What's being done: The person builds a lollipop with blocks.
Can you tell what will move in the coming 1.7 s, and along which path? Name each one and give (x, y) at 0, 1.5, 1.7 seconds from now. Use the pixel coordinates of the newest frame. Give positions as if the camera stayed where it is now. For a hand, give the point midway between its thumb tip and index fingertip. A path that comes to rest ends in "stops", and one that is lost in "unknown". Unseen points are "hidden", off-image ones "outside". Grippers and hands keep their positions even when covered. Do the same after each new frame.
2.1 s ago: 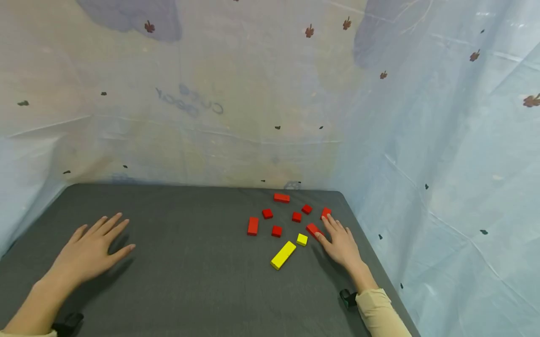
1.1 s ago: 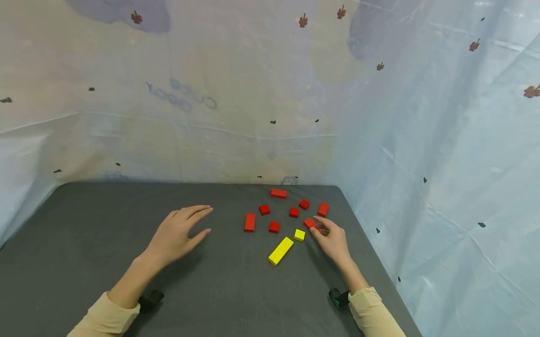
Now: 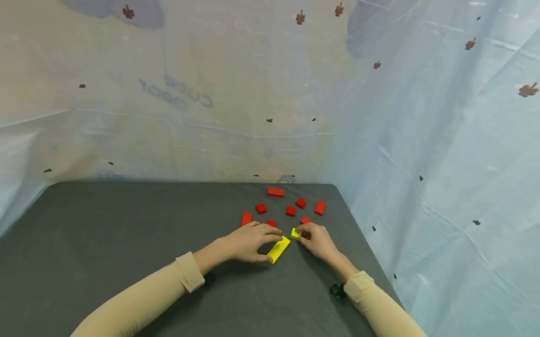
long yellow block: (278, 249) (255, 249) (242, 252)
small yellow cube: (296, 233) (280, 225) (268, 222)
left hand: (273, 252) (252, 255) (240, 258)
right hand: (294, 237) (278, 228) (266, 225)

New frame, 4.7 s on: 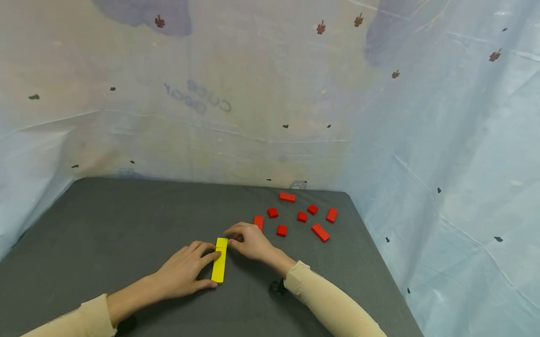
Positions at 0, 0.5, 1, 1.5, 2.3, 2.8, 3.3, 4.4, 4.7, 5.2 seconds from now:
red rectangular block: (258, 224) (258, 224) (257, 225) (257, 225) (258, 227) (242, 227) (227, 232) stops
right hand: (223, 238) (257, 222) (257, 225) (252, 227) (255, 229) (241, 230) (227, 234) (223, 236) (223, 237) (252, 227)

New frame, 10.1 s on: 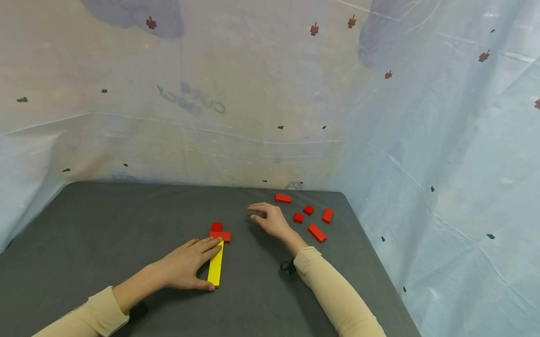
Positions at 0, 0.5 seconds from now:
right hand: (245, 214) (263, 210)

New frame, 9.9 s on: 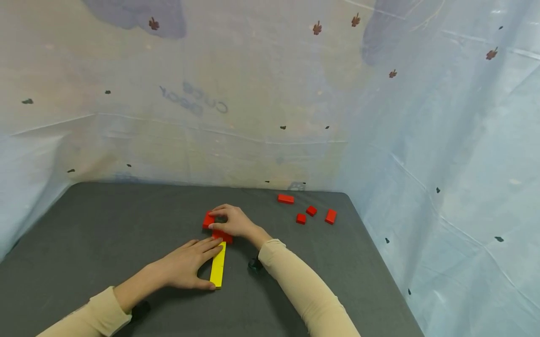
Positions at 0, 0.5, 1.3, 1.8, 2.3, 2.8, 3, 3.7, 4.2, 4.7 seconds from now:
right hand: (205, 221) (206, 222) (207, 220) (207, 220) (222, 214) (260, 206) (277, 205) (318, 209) (325, 212) (325, 215)

